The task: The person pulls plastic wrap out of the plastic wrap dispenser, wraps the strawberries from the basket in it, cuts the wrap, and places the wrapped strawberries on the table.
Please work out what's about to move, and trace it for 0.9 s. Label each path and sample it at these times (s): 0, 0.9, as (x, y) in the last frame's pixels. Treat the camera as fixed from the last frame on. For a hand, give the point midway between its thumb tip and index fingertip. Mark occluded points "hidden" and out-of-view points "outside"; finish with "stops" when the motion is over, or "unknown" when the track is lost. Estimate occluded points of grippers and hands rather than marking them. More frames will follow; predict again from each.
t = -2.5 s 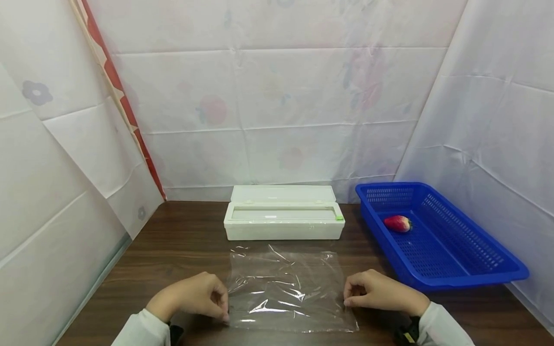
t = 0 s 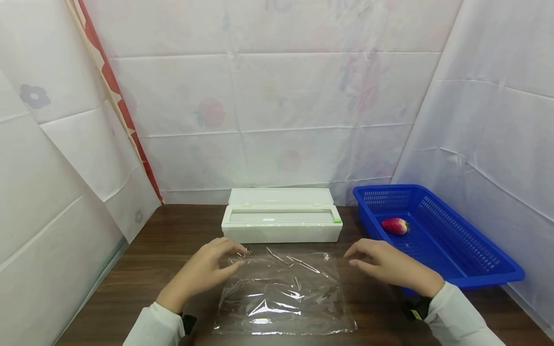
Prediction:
right hand: (341, 262) (371, 221)

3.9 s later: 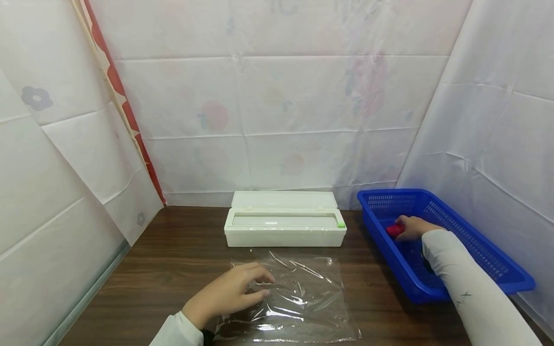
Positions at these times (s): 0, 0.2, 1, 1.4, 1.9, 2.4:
red strawberry: (397, 231) (397, 232) (402, 232) (403, 225) (405, 220) (403, 215)
left hand: (263, 289) (263, 290) (262, 290) (258, 283) (250, 277) (244, 272)
right hand: (393, 233) (395, 234) (398, 233) (399, 227) (400, 220) (397, 215)

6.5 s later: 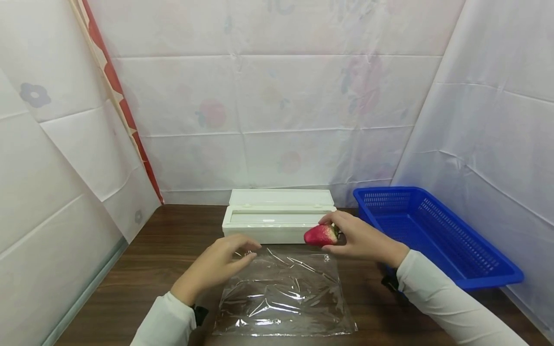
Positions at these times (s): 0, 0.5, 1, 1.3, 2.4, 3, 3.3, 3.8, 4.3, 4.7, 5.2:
red strawberry: (320, 235) (309, 248) (299, 256) (295, 263) (288, 295) (287, 304) (286, 306) stops
left hand: (249, 253) (269, 251) (283, 259) (282, 266) (275, 298) (274, 307) (274, 309) (273, 310) (273, 308) (258, 300) (244, 335)
right hand: (315, 238) (303, 251) (293, 262) (291, 267) (285, 297) (284, 306) (283, 308) (283, 307) (284, 306) (302, 299) (324, 337)

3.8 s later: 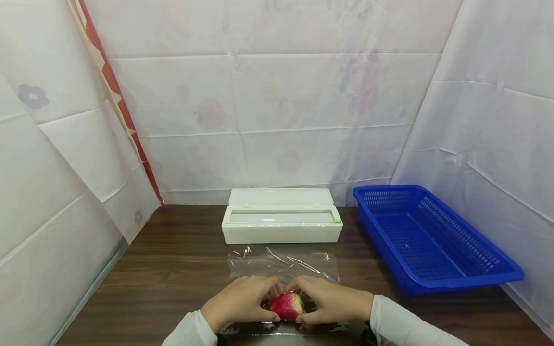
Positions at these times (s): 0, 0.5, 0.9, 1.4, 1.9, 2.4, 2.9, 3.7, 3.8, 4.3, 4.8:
red strawberry: (287, 306) (286, 305) (285, 307) (285, 307) (285, 307) (285, 307) (285, 307) (286, 302) (286, 301) (284, 291) (283, 284)
left hand: (274, 310) (273, 308) (258, 300) (245, 335) (245, 336) (247, 328) (253, 314) (257, 302) (257, 299) (256, 291) (254, 281)
right hand: (283, 307) (285, 306) (302, 298) (324, 336) (325, 339) (325, 333) (314, 318) (306, 301) (306, 298) (303, 288) (300, 280)

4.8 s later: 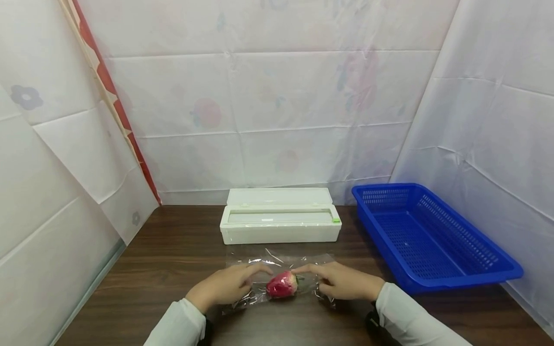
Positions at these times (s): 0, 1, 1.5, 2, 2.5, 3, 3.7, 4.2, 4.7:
red strawberry: (282, 284) (282, 284) (281, 283) (281, 283) (281, 280) (281, 277) (280, 272) (280, 269) (282, 265)
clear plastic wrap sheet: (281, 275) (282, 274) (283, 273) (285, 273) (283, 268) (282, 266) (276, 263) (279, 260) (281, 258)
left hand: (252, 281) (248, 274) (271, 282) (273, 284) (274, 278) (267, 280) (255, 277) (269, 269) (273, 266)
right hand: (299, 280) (298, 279) (300, 279) (300, 274) (277, 285) (278, 281) (276, 275) (277, 269) (277, 261)

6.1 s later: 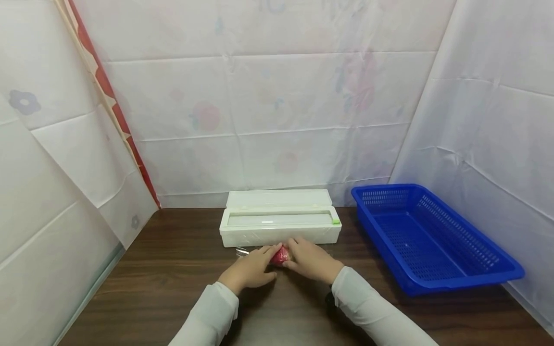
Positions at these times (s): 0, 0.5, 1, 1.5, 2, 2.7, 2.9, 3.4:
clear plastic wrap sheet: (280, 255) (279, 255) (277, 254) (269, 255) (269, 255) (269, 255) (271, 254) (282, 255)
left hand: (271, 261) (267, 260) (266, 257) (227, 222) (218, 224) stops
right hand: (278, 258) (278, 257) (278, 255) (278, 255) (278, 255) (276, 253) (278, 246) (317, 211)

